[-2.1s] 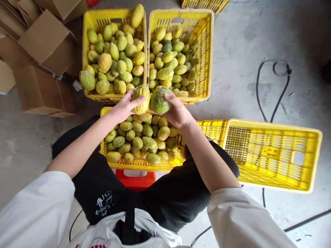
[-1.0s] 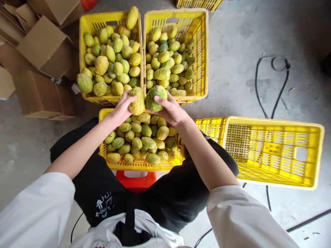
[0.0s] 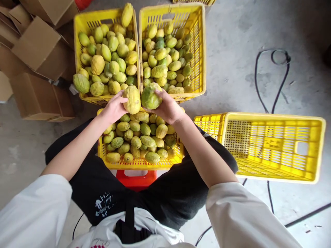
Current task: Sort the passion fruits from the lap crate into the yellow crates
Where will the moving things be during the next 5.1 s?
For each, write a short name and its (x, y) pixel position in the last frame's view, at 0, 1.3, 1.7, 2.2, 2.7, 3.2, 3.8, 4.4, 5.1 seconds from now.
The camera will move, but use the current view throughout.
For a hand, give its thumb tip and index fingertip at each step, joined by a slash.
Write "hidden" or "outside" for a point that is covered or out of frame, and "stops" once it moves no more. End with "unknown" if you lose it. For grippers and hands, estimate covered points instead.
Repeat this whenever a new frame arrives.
yellow ridged passion fruit: (132, 99) (125, 98) (129, 98) (126, 99) (128, 103) (128, 100) (127, 108) (126, 101) (127, 104)
large green passion fruit: (152, 96) (164, 103) (156, 99) (164, 103) (163, 100) (161, 98) (162, 105) (179, 95) (162, 102)
left hand: (127, 100)/(130, 91) (120, 80)/(133, 89) (124, 85)/(135, 87) (115, 84)/(130, 86) (120, 89)/(133, 89) stops
right hand: (153, 88)/(151, 88) (167, 86)/(157, 91) (163, 82)/(151, 90) (166, 86)/(158, 90) (167, 84)/(155, 89) (170, 86)/(160, 84) (165, 83)/(157, 90) (181, 83)/(174, 78) (168, 88)/(162, 89)

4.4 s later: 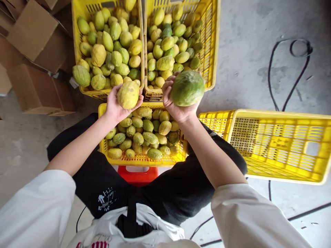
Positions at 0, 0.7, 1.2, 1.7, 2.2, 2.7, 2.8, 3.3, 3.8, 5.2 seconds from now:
yellow ridged passion fruit: (128, 95) (129, 99) (127, 97) (130, 101) (128, 93) (136, 96) (137, 96) (136, 97) (138, 98) (136, 106)
large green passion fruit: (187, 89) (168, 97) (177, 91) (169, 95) (177, 81) (162, 90) (163, 90) (169, 96) (157, 98) (156, 103)
left hand: (121, 81)/(133, 82) (122, 84)/(135, 82) (118, 76)/(133, 82) (125, 82)/(136, 86) (120, 77)/(135, 82) (128, 87)/(138, 83) (129, 87)/(138, 84) (131, 84)/(141, 88) (137, 84)/(140, 91) (144, 103)/(134, 93)
right hand: (190, 75)/(183, 70) (175, 81)/(168, 82) (181, 69)/(167, 72) (172, 83)/(166, 76) (190, 72)/(172, 72) (175, 76)/(163, 78) (175, 75)/(163, 78) (172, 79)/(164, 85) (164, 83)/(158, 87) (164, 98)/(153, 89)

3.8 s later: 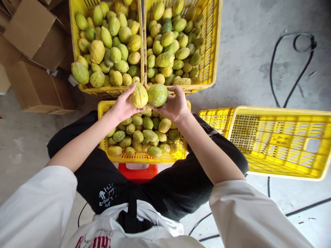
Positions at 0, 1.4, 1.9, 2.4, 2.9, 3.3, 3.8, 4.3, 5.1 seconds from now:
yellow ridged passion fruit: (138, 96) (138, 104) (137, 115) (137, 135) (135, 130) (142, 108) (167, 10) stops
large green passion fruit: (157, 95) (156, 100) (152, 108) (137, 75) (98, 15) stops
left hand: (136, 81)/(140, 88) (143, 100)/(133, 90) (139, 109)/(137, 112) (138, 143)/(136, 135) (138, 136)/(135, 130) (156, 100)/(153, 102) (133, 112)/(132, 103) (126, 131)/(121, 128) (130, 126)/(124, 119)
right hand: (164, 80)/(157, 83) (163, 94)/(153, 86) (143, 102)/(146, 102) (125, 61)/(126, 63) (176, 90)/(174, 87) (204, 98)/(205, 99) (184, 106)/(183, 103) (166, 125)/(164, 118) (156, 131)/(158, 120)

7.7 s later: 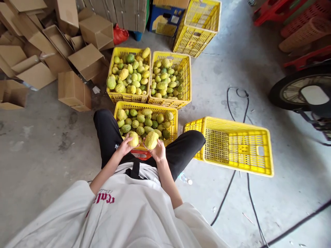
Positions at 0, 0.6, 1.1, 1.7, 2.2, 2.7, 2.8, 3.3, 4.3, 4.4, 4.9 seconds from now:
right hand: (155, 138)/(152, 136) (155, 138)/(150, 136) (151, 139)/(150, 137) (155, 137)/(152, 136) (157, 138)/(151, 131) (155, 138)/(152, 133) (156, 138)/(152, 133) (154, 139)/(150, 135) (147, 139)/(145, 133) (149, 138)/(147, 133) (155, 136)/(148, 134)

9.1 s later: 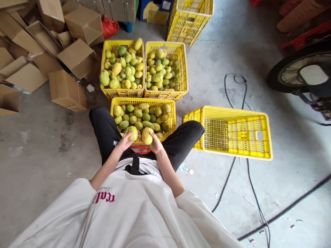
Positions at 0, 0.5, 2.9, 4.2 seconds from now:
round yellow passion fruit: (132, 134) (134, 133) (163, 74) hidden
left hand: (135, 132)/(135, 128) (133, 131)/(133, 129) (153, 77)/(159, 78) (140, 138)/(137, 135)

